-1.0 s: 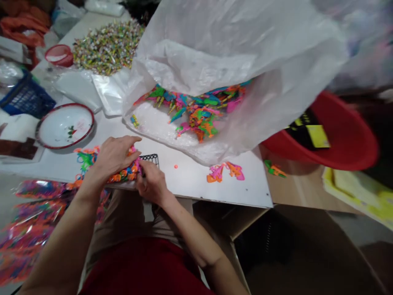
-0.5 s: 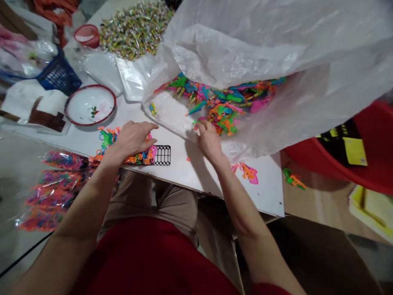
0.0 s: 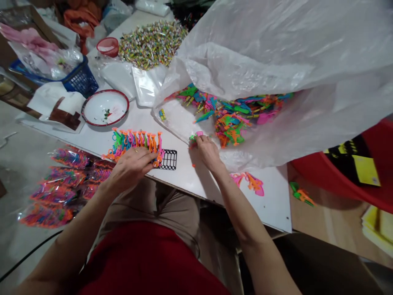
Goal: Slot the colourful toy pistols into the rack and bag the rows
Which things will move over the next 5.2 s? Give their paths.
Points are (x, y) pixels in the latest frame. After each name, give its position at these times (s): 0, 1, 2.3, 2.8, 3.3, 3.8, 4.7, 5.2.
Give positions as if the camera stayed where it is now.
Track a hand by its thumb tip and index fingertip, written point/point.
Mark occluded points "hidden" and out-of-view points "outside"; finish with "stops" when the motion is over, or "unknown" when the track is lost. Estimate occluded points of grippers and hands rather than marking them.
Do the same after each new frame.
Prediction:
pink and green toy pistol: (196, 138) hidden (167, 153) (167, 144) (167, 144) (167, 144) (167, 144) hidden
teal and green toy pistol: (204, 116) (204, 116) (204, 116) (200, 119) (183, 137) (182, 160) (164, 152) (164, 151)
left hand: (155, 165)/(158, 156) (172, 144)/(168, 122) (168, 143)/(170, 133) (167, 135)/(166, 127) stops

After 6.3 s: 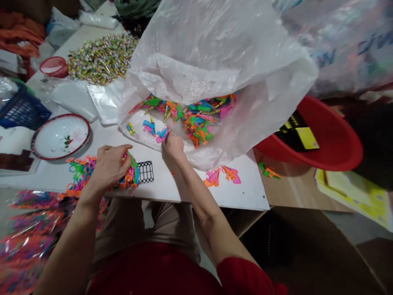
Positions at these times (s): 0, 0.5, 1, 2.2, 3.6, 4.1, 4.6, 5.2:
blue and pink toy pistol: (163, 134) (143, 165) (139, 170) (136, 168) hidden hidden hidden hidden
pink and blue toy pistol: (149, 127) (149, 127) (149, 127) (155, 172) (137, 169) (137, 169) (137, 169) hidden
pink toy pistol: hidden hidden hidden hidden hidden hidden (140, 176) (137, 168)
orange and green toy pistol: hidden hidden hidden hidden hidden (180, 136) (159, 151) (159, 151)
left hand: (131, 155)/(133, 147) (132, 155)/(133, 146) (139, 156)/(133, 148) (140, 158)/(141, 150) (135, 156)/(136, 147) (136, 156)/(137, 147) (135, 156)/(137, 146) (135, 160)/(136, 149)
right hand: (166, 140)/(170, 135) (144, 165)/(138, 162) (143, 163)/(139, 161) (149, 183)/(144, 182) unknown

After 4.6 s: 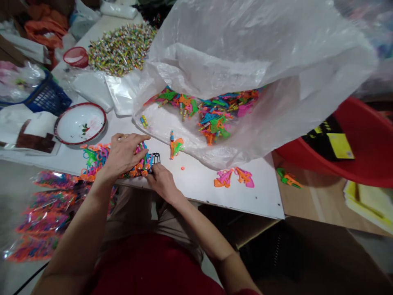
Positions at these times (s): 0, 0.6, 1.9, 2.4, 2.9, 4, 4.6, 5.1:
pink toy pistol: (151, 166) (149, 158) (146, 157) (146, 157) (146, 157) (146, 157) hidden hidden
orange and green toy pistol: (176, 146) (176, 146) (176, 146) (174, 149) (172, 152) (196, 138) (159, 162) (153, 158)
left hand: (148, 147)/(150, 137) (148, 151)/(149, 139) (156, 178)/(153, 167) (164, 179)/(155, 166) (212, 47)/(214, 52) (155, 146)/(155, 145) (164, 149)/(159, 132) (154, 145)/(158, 138)

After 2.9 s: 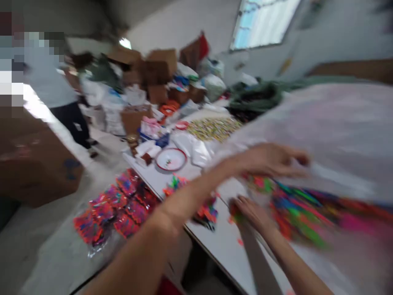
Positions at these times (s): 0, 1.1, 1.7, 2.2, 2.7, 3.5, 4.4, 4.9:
orange and green toy pistol: (235, 215) (264, 217) (216, 217) (212, 209) (211, 212) (209, 199) hidden hidden
green toy pistol: hidden hidden hidden hidden hidden (257, 179) (220, 206) (221, 202)
left hand: (296, 169)/(296, 168) (220, 200)/(218, 199) (230, 207)/(226, 191) (222, 198)/(223, 195) (224, 205)/(223, 199) (216, 192)/(216, 186) stops
right hand: (233, 200)/(229, 203) (276, 224)/(272, 219) (213, 214)/(209, 207) (210, 210)/(208, 206) (211, 211)/(208, 206) (249, 184)/(247, 186) (208, 221)/(204, 217) (206, 218)/(205, 216)

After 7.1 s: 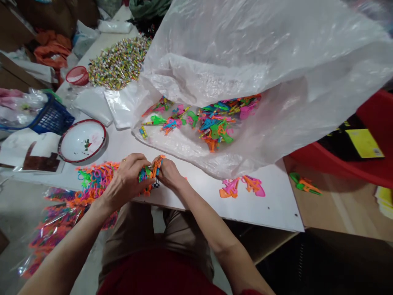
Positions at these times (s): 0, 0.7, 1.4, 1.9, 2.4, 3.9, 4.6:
orange and blue toy pistol: (157, 168) (154, 167) (150, 176) (149, 178) (149, 178) hidden hidden
blue toy pistol: hidden hidden hidden hidden (196, 151) (150, 175) (150, 173)
green and orange toy pistol: hidden hidden hidden hidden (192, 144) (164, 158) (172, 158)
left hand: (153, 175)/(152, 164) (153, 176)/(153, 165) (154, 178)/(155, 166) (153, 178)/(154, 166) (153, 180)/(154, 167) (152, 185)/(149, 156) (149, 181)/(155, 177)
right hand: (156, 168)/(152, 167) (155, 169)/(152, 169) (151, 172)/(150, 170) (203, 137)/(200, 137) (194, 152)/(196, 155) (156, 187)/(154, 184) (161, 170)/(165, 170)

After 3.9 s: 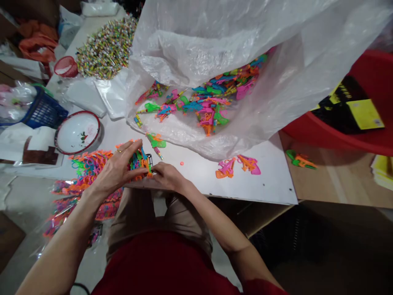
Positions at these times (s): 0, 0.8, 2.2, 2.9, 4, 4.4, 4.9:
black plastic rack: (115, 168) (115, 168) (114, 168) (119, 179) (119, 181) stops
green and orange toy pistol: (157, 142) (165, 142) (147, 155) (151, 165) (139, 195) (134, 199) (134, 199)
left hand: (146, 169)/(142, 141) (144, 166)/(150, 162) (145, 165)/(146, 166) (166, 194)/(168, 186) (148, 195)/(140, 184) (148, 198)/(141, 184) (147, 200)/(141, 185)
right hand: (153, 173)/(151, 171) (155, 155)/(160, 155) (149, 158)/(146, 156) unknown

